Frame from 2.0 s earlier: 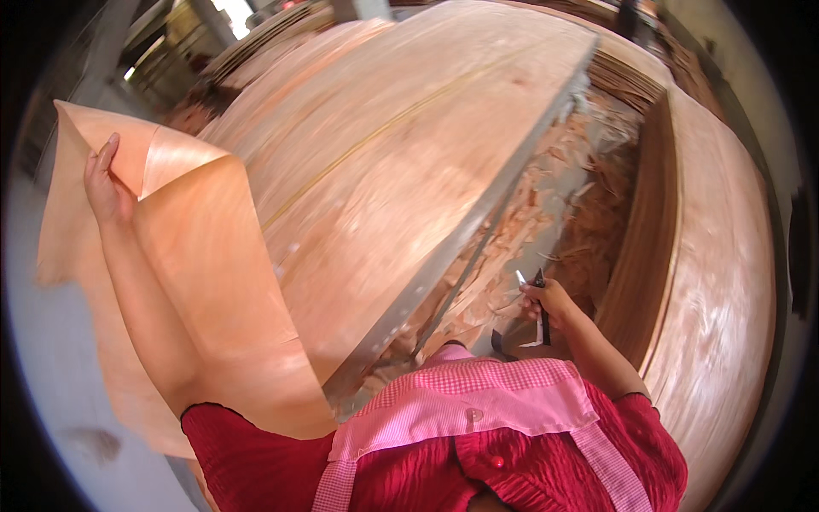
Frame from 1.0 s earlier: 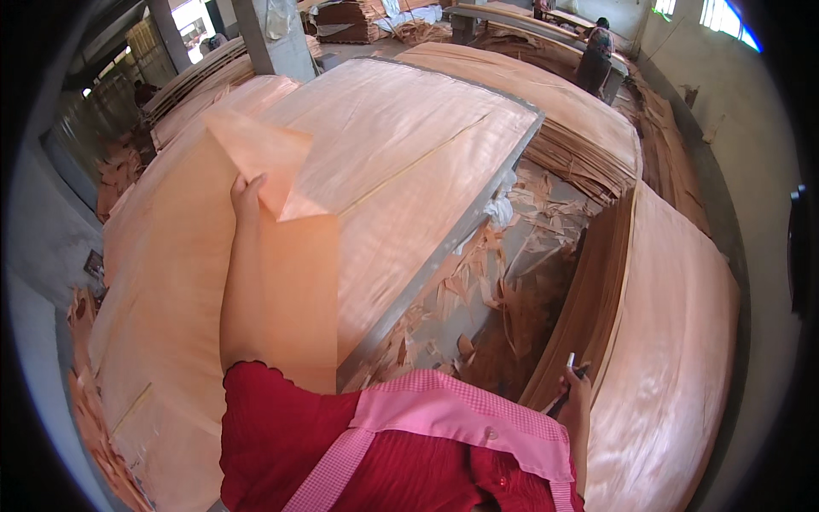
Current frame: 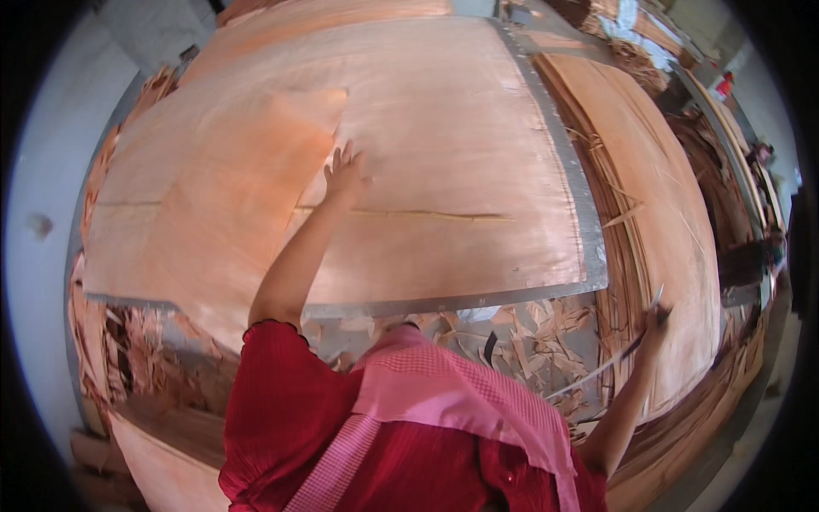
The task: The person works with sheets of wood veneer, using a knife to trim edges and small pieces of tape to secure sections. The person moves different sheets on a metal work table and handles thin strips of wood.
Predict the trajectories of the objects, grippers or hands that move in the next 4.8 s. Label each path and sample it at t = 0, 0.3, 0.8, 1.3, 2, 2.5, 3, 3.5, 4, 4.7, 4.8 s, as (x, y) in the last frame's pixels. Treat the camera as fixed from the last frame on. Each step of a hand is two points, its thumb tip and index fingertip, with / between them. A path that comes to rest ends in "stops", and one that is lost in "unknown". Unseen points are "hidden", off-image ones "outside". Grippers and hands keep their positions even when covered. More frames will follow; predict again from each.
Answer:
loose folded veneer sheet: (243, 198) (237, 196) (242, 194) (242, 194) (254, 204) (274, 172) (269, 171) (274, 171) stops
black utility knife: (653, 320) (586, 164) (417, 121) (378, 111) (486, 125) (440, 151) (370, 105) (371, 105) (363, 91) (388, 108) (402, 106)
long white tape strip: (655, 302) (570, 172) (393, 110) (360, 95) (396, 134) (430, 174) stops
left hand: (368, 175)/(361, 148) (343, 146)/(341, 125) (333, 113)/(331, 111) (352, 107)/(350, 95) (275, 138)/(276, 132) (356, 91)/(353, 87) (340, 95)/(339, 88) (349, 99)/(346, 93) (357, 98)/(331, 82) (358, 99)/(333, 84) (358, 99)/(338, 83)
right hand: (650, 310)/(647, 311) (570, 163)/(568, 162) (400, 117)/(403, 121) (362, 100)/(364, 105) (481, 122)/(486, 128) (432, 150)/(429, 148) (363, 99)/(360, 95) (376, 102)/(367, 102) (370, 90)/(359, 89) (390, 110)/(390, 97) (389, 101)/(394, 91)

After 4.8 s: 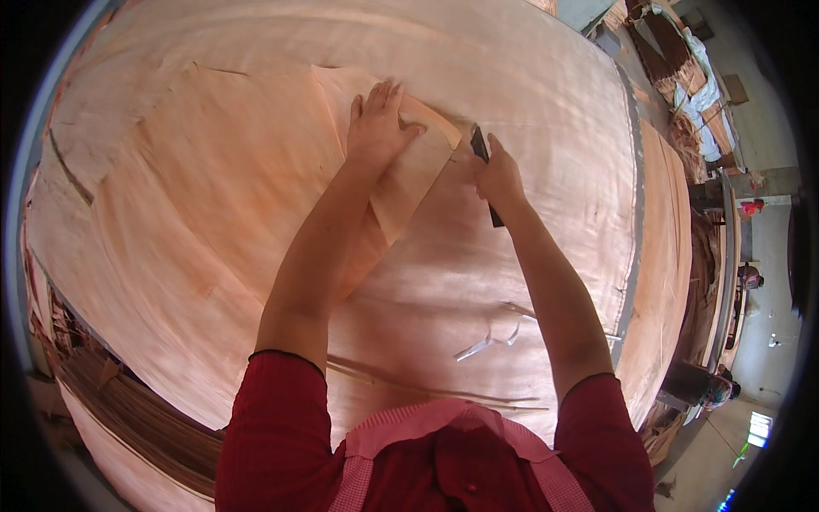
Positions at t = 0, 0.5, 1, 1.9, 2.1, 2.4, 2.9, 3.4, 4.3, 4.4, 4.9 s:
loose folded veneer sheet: (252, 207) (251, 203) (219, 209) (219, 209) (219, 209) (219, 209) (219, 209) (219, 209) (209, 260) (219, 274) (215, 261)
black utility knife: (486, 175) (446, 188) (461, 354) (477, 185) (468, 185) (471, 185) (470, 174) (426, 144) (641, 310) (665, 330) (611, 331)
long white tape strip: (490, 340) (490, 340) (490, 340) (464, 146) (451, 155) (457, 194) (437, 154) (420, 159) (655, 280) (685, 304) (601, 309)
small leaf-shaped veneer patch: hidden (437, 143) (417, 147) (438, 146) (435, 143) (431, 140) (425, 133) stops
left hand: (421, 128)/(398, 81) (421, 136)/(426, 134) (423, 145)/(424, 135) (430, 155)/(439, 140) (432, 160)/(442, 141) (434, 175)/(449, 152) (401, 143)/(403, 120) (396, 143)/(406, 115) (327, 238)/(320, 197) (354, 248)/(360, 207) (322, 191)/(314, 183)
right hand: (471, 159)/(482, 139) (434, 157)/(440, 168) (435, 356)/(437, 347) (463, 159)/(459, 170) (450, 160)/(443, 165) (455, 164)/(450, 167) (442, 162)/(444, 167) (406, 121)/(402, 128) (653, 286)/(647, 283) (683, 311)/(678, 306) (604, 315)/(598, 304)

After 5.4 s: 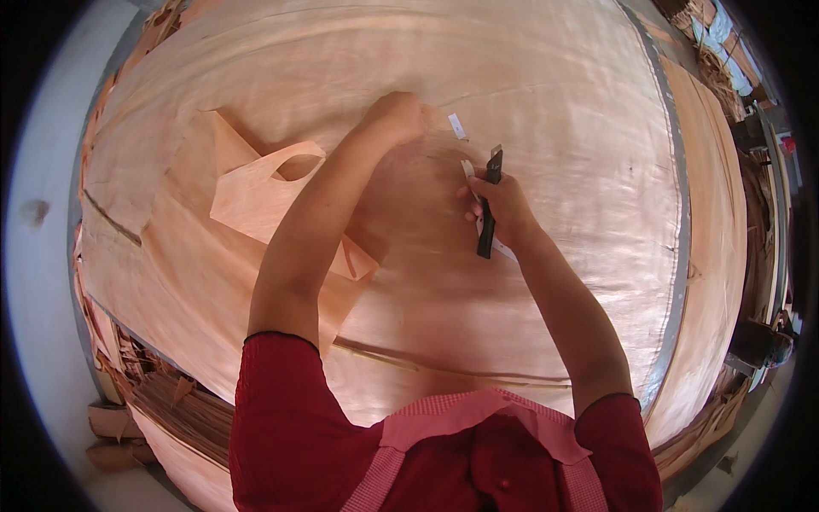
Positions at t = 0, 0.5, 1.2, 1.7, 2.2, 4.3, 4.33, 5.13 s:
black utility knife: (490, 202) (453, 149) (453, 150) (454, 154) (451, 162) (687, 264) (684, 259) (625, 275)
long white tape strip: (471, 179) (441, 125) (440, 124) (442, 128) (429, 139) (693, 276) (690, 272) (674, 277)
left hand: (421, 124)/(411, 122) (412, 125)/(411, 121) (391, 109)/(393, 87) (404, 126)/(414, 116) (407, 137)/(415, 121) (606, 315)/(587, 301) (606, 315)/(588, 301) (639, 300)/(630, 299)
right hand: (474, 180)/(469, 181) (437, 122)/(435, 127) (438, 123)/(431, 126) (439, 129)/(436, 130) (426, 142)/(427, 151) (678, 260)/(674, 261) (674, 256)/(670, 257) (627, 286)/(626, 283)

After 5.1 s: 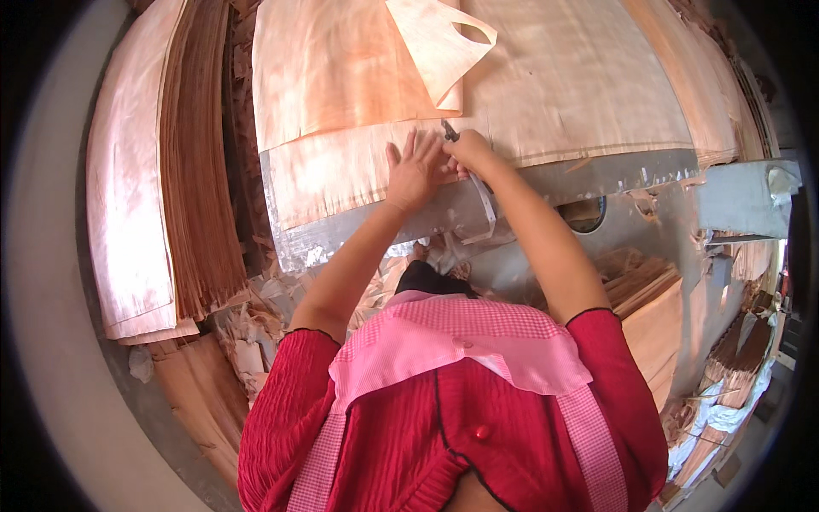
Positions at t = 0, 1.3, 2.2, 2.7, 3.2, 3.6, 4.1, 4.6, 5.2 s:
loose folded veneer sheet: (358, 61) (368, 56) (380, 99) (380, 99) (380, 99) (380, 99) (368, 99) (365, 93) (357, 69)
black utility knife: (454, 141) (507, 85) (511, 161) (479, 123) (501, 141) (533, 203) (474, 114) (508, 124) (506, 132)
long white tape strip: (481, 196) (523, 203) stops
left hand: (437, 164)/(434, 136) (370, 116)/(362, 86) (483, 145)/(494, 116) (473, 109)/(486, 95) (484, 139)/(485, 86) (484, 140)/(484, 86) (493, 165)/(493, 157) (488, 157)/(490, 145) (442, 51)/(456, 44)
right hand: (445, 148)/(448, 156) (492, 61)/(496, 70) (505, 149)/(506, 145) (479, 138)/(490, 118) (508, 156)/(503, 134) (531, 203)/(533, 174) (468, 123)/(478, 126) (486, 132)/(492, 132) (489, 146)/(507, 147)

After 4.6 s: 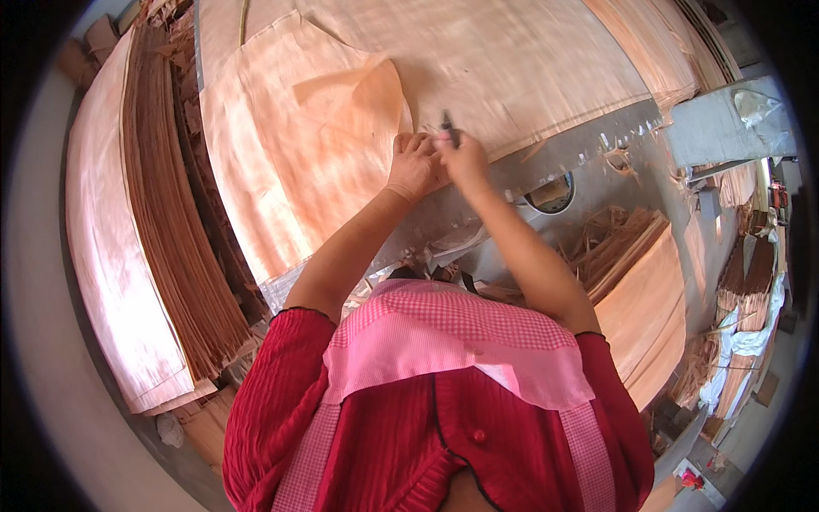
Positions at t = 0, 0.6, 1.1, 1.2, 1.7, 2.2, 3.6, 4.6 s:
loose folded veneer sheet: (307, 141) (293, 121) (316, 106) (313, 101) stops
black utility knife: (450, 133) (454, 137) (469, 144) (467, 145) (486, 168) (496, 102) (522, 205) (431, 112)
long white tape strip: (484, 204) (484, 204) (484, 204) (484, 204) (484, 204) (484, 204) (486, 206) (450, 136)
small tapered veneer patch: hidden (446, 160) (456, 163) (457, 165) (465, 172) (463, 111) (446, 158) (446, 155)
left hand: (441, 168)/(440, 155) (370, 77)/(382, 66) (390, 152)/(381, 122) (385, 133)/(372, 106) (448, 183)/(444, 149) (450, 193)/(448, 160) (441, 177)/(433, 149) (440, 168)/(428, 142)
right hand: (430, 147)/(437, 144) (440, 156)/(458, 151) (457, 160)/(472, 153) (460, 162)/(474, 156) (485, 180)/(497, 175) (486, 112)/(499, 108) (500, 205)/(505, 208) (432, 126)/(431, 128)

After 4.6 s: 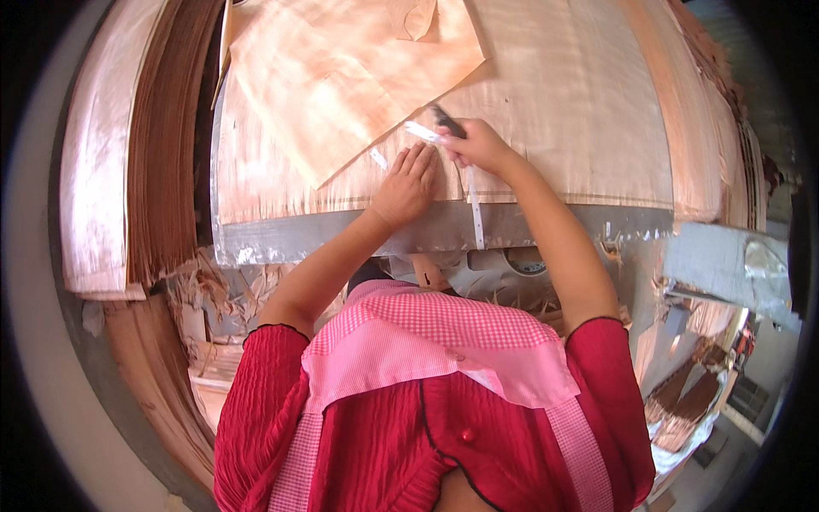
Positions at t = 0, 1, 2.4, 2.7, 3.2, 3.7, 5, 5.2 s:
loose folded veneer sheet: (346, 70) (346, 70) (346, 70) (346, 70) (346, 70) (346, 70) (349, 81) (380, 109)
black utility knife: (452, 125) (511, 180) (473, 172) (473, 175) (510, 234) (421, 290) (325, 205) (475, 287)
long white tape strip: (458, 160) (494, 190) (484, 233) (481, 231) (497, 232) (396, 283) (325, 201) (468, 288)
left hand: (435, 184)/(434, 153) (424, 196)/(430, 172) (469, 229)/(466, 184) (470, 230)/(470, 184) (351, 204)/(333, 170) (349, 203)/(331, 171) (296, 89)/(319, 91) (378, 117)/(358, 72)
right hand: (446, 140)/(444, 142) (490, 184)/(480, 182) (475, 186)/(479, 189) (471, 190)/(476, 204) (494, 238)/(489, 236) (404, 282)/(401, 282) (339, 219)/(348, 206) (456, 298)/(464, 279)

